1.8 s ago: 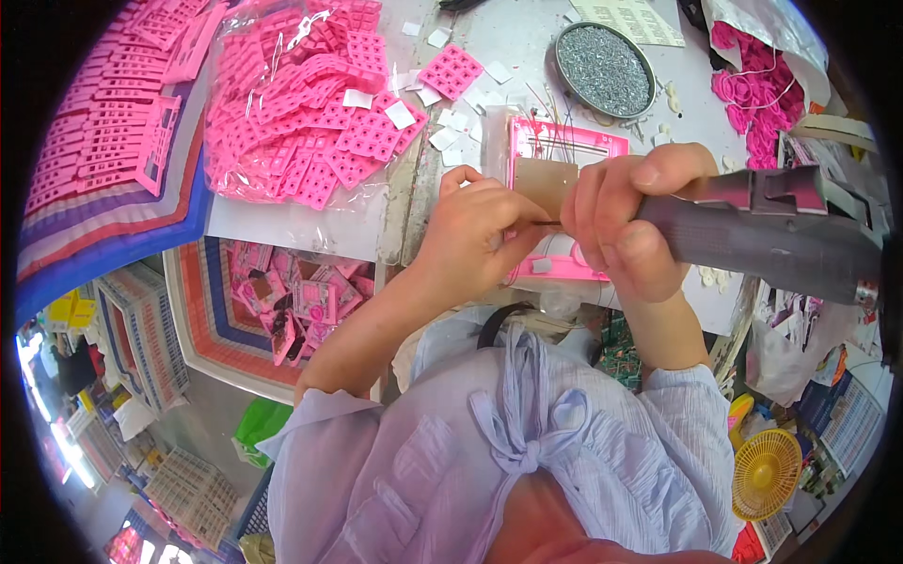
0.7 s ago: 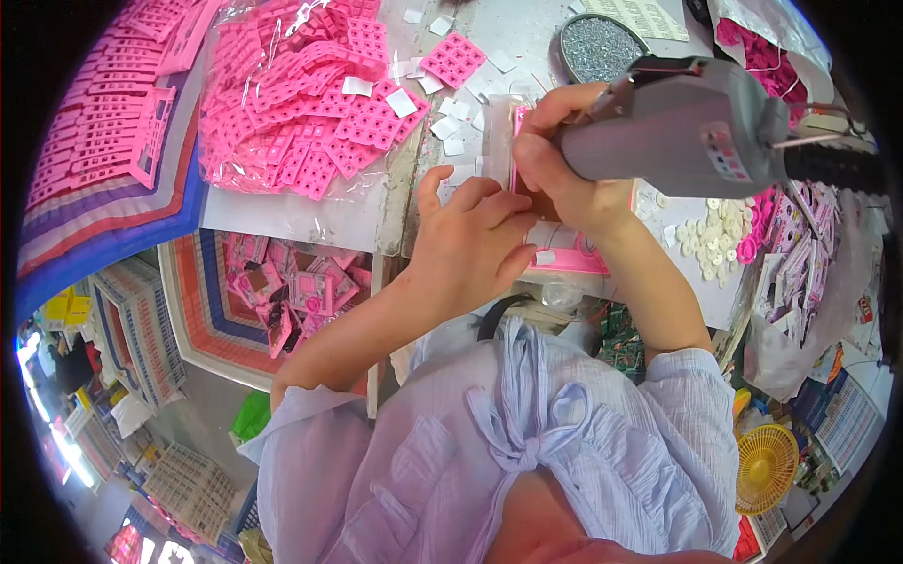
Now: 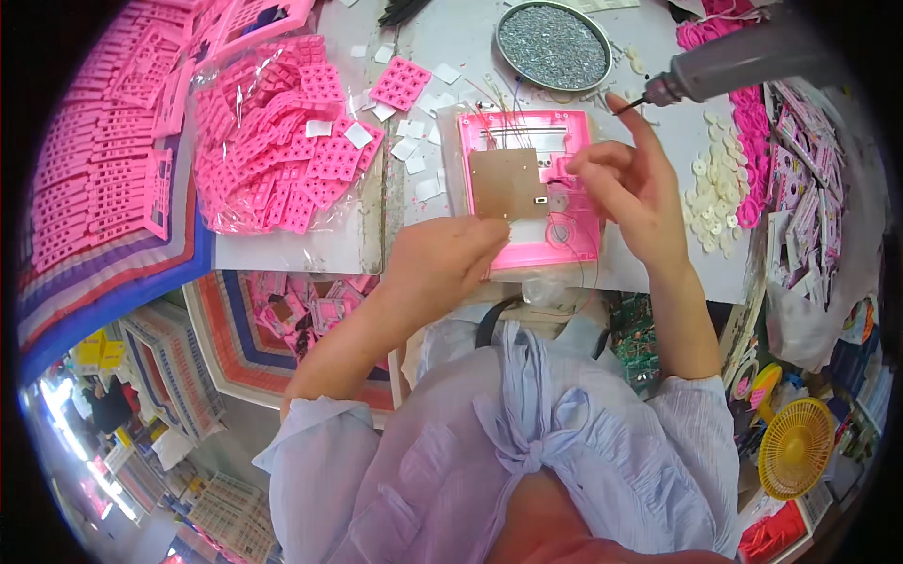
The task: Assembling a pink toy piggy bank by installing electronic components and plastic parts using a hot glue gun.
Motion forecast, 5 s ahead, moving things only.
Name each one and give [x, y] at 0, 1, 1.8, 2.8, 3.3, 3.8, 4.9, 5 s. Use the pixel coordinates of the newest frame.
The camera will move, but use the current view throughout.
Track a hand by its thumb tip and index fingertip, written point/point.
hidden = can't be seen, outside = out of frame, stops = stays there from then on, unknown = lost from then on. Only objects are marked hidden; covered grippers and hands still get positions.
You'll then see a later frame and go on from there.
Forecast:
left hand: [496, 249]/[498, 233] [490, 216]/[497, 198] [497, 224]/[494, 216] [491, 218]/[495, 211] [500, 217]/[501, 211] [493, 230]/[490, 221] [453, 275]/[458, 258] [444, 236]/[461, 212]
right hand: [584, 168]/[616, 96] [522, 213]/[521, 200] [520, 215]/[516, 200] [522, 231]/[521, 215] [523, 245]/[521, 229] [522, 255]/[517, 240] [516, 266]/[504, 226] [517, 273]/[502, 226]

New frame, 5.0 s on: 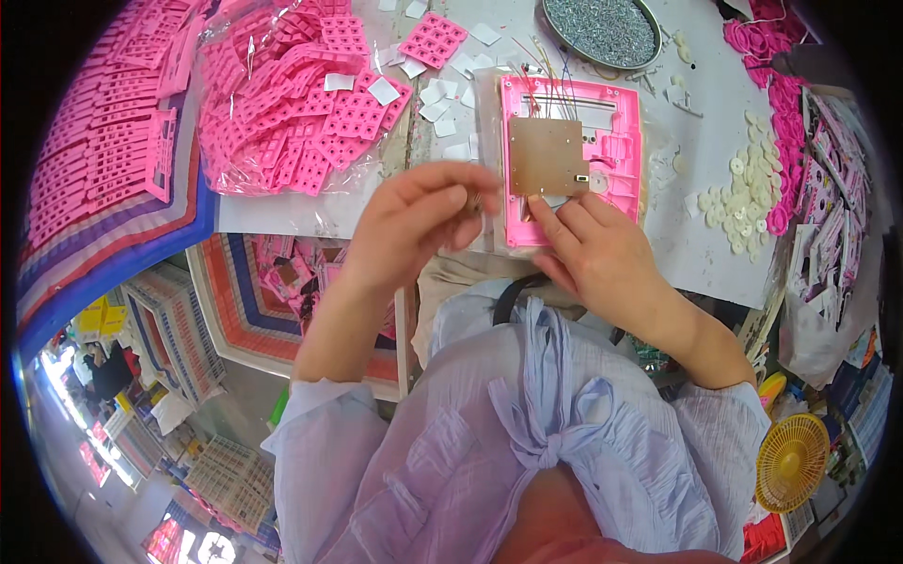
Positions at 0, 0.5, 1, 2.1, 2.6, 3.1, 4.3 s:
left hand: [476, 206]/[495, 182] [530, 177]/[534, 162] [543, 215]/[546, 207] [584, 253]/[608, 223] [572, 266]/[607, 246] [576, 265]/[606, 244] [550, 118]/[559, 90]
right hand: [547, 253]/[536, 201] [562, 262]/[539, 216] [592, 221]/[584, 191] [620, 263]/[625, 256] [617, 264]/[614, 236] [566, 107]/[588, 104] [609, 112]/[578, 86]

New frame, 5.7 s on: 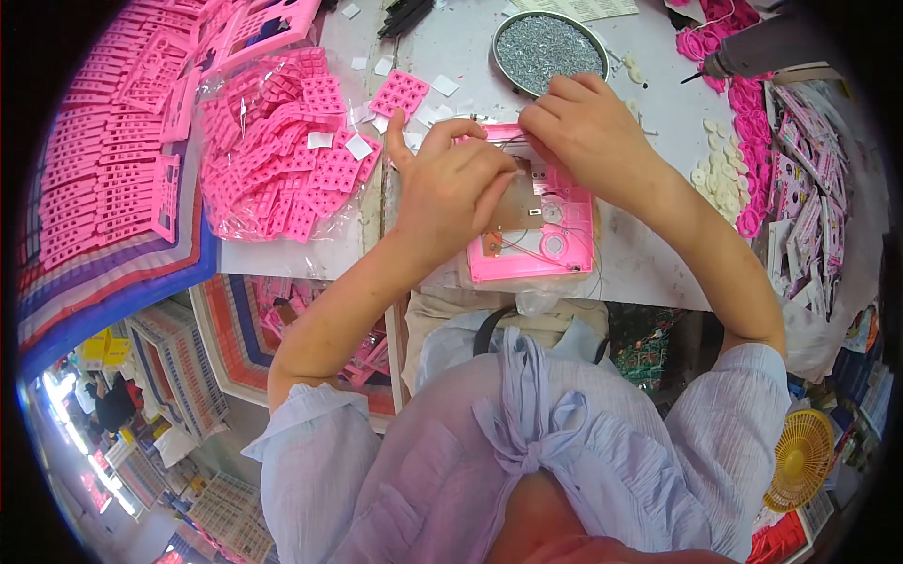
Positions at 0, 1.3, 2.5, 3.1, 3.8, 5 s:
left hand: [506, 177]/[505, 174] [530, 159]/[513, 149] [524, 155]/[517, 149] [486, 120]/[460, 111] [508, 163]/[500, 151] [481, 171]/[479, 160]
right hand: [542, 141]/[543, 132] [552, 183]/[556, 170] [555, 204]/[543, 168] [558, 194]/[548, 169] [521, 172]/[533, 146] [582, 208]/[562, 155]

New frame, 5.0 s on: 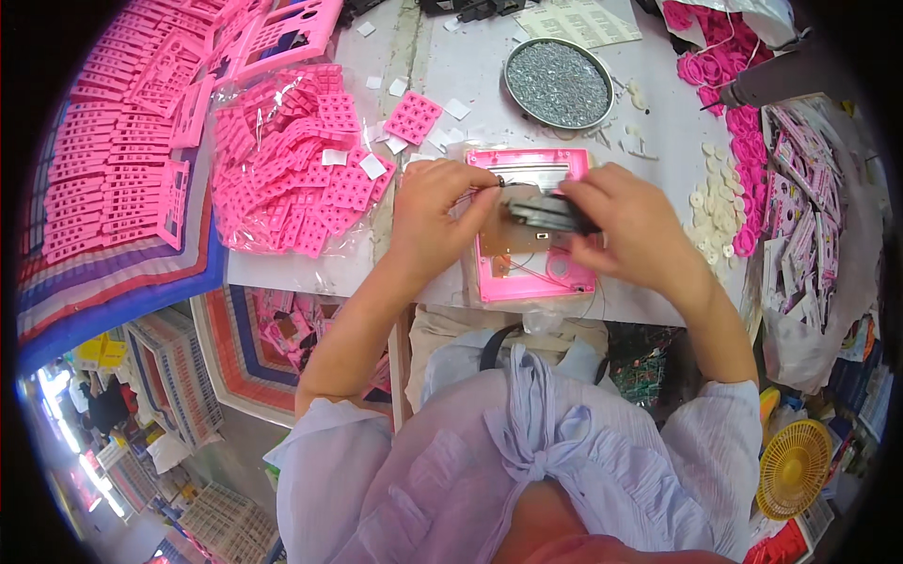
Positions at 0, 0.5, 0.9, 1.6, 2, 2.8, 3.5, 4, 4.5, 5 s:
gray electric screwdriver: [786, 78] [786, 78] [786, 78] [786, 78] [786, 78] [786, 78] [786, 78] [786, 78] [774, 115] [758, 154]
black plastic slot mechanism: [550, 214] [530, 218] [534, 227] [524, 234] [525, 219] [513, 226] [512, 228] [515, 229] [534, 219] [534, 219]
left hand: [492, 195]/[491, 184] [499, 202]/[500, 193] [497, 215]/[495, 208] [498, 215]/[497, 204] [497, 200]/[496, 190] [509, 202]/[501, 195] [508, 207]/[498, 200] [510, 202]/[502, 194] [554, 79]/[545, 80] [564, 170]/[554, 158]
right hand: [587, 232]/[569, 181] [560, 237]/[537, 190] [559, 244]/[532, 203] [559, 246]/[535, 214] [549, 237]/[537, 195] [543, 238]/[527, 209] [548, 244]/[533, 206] [550, 242]/[531, 203] unknown

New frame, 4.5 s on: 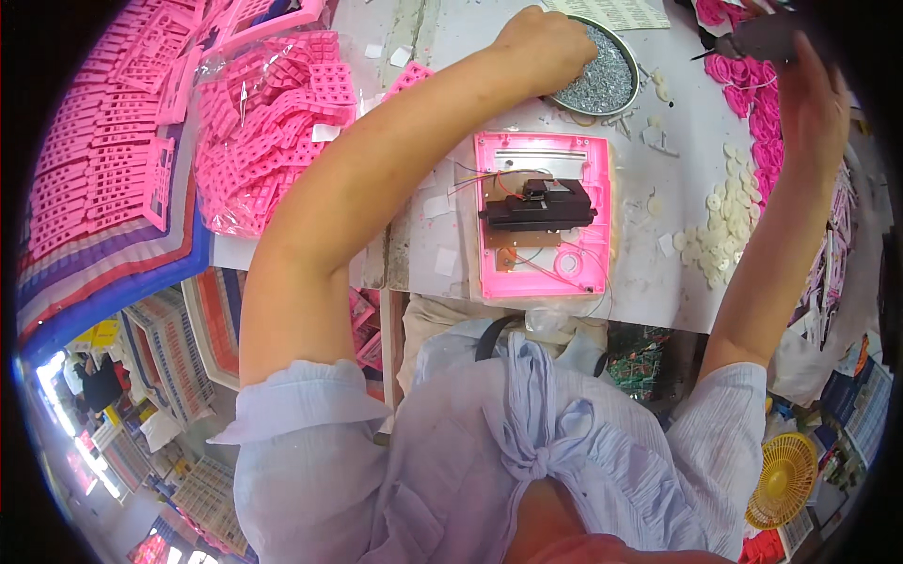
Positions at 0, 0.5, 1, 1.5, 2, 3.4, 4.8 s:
gray electric screwdriver: [813, 139] [804, 184] [792, 298] [792, 273] [779, 263] [763, 42] [729, 60]
black plastic slot mechanism: [538, 207] [538, 207] [538, 207] [543, 207] [545, 208] [543, 192] [559, 162]
left hand: [573, 58]/[562, 58] [583, 161]/[573, 147] [559, 237]/[566, 216] [520, 194]/[509, 175] [509, 237]/[512, 198] [518, 234]/[500, 173] [565, 50]/[555, 37]

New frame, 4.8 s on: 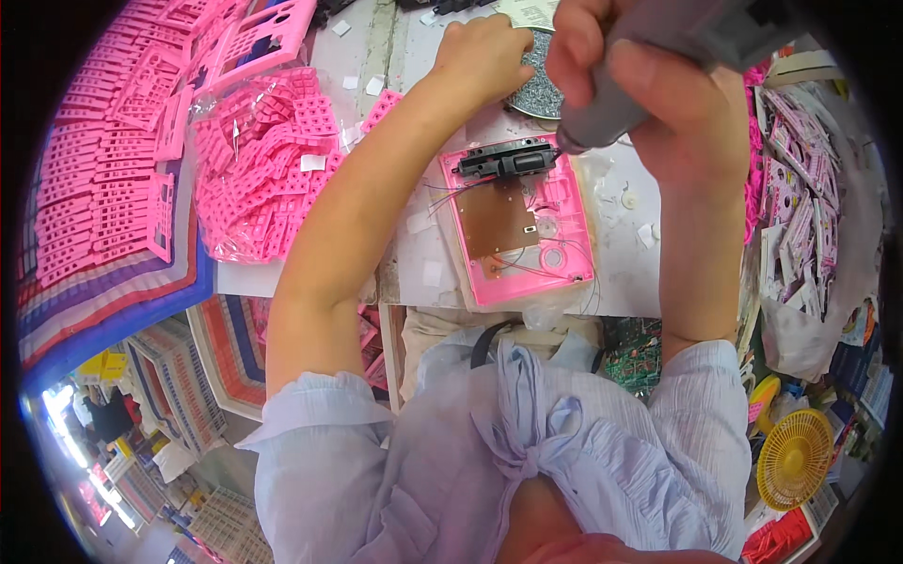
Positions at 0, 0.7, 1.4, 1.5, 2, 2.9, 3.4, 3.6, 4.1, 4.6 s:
gray electric screwdriver: [670, 42] [746, 174] [784, 226] [750, 173] [674, 64] [656, 8] stops
pink piggy bank panel with circuit board: [518, 223] [536, 239] [540, 231] [540, 231] [534, 228] [307, 393] hidden hidden hidden hidden
black plastic slot mechanism: [506, 161] [536, 152] [525, 154] [525, 154] [531, 155] [297, 357] hidden hidden hidden hidden
magenta plastic knob: hidden hidden hidden hidden hidden hidden [560, 231] [557, 261] [549, 223] [539, 232]
empty pink plastic panel: hidden hidden hidden hidden hidden [172, 121] [172, 121] [172, 121] [172, 121] [184, 91]
left hand: [533, 60]/[524, 49] [543, 197]/[545, 179] [555, 233]/[548, 207] [552, 209]/[544, 184] [523, 181]/[524, 159] [297, 378]/[289, 329] [546, 234]/[553, 205] [549, 261]/[551, 220] [532, 289]/[542, 248] [221, 99]/[187, 94]
right hand: [637, 64]/outside [676, 184]/[669, 116] [797, 265]/[781, 165] [773, 210]/[737, 104] [575, 72]/[575, 62] [690, 83]/[703, 73] [597, 230]/[593, 212] [571, 262]/[570, 234] [558, 210]/[562, 203] [628, 215]/[626, 192]

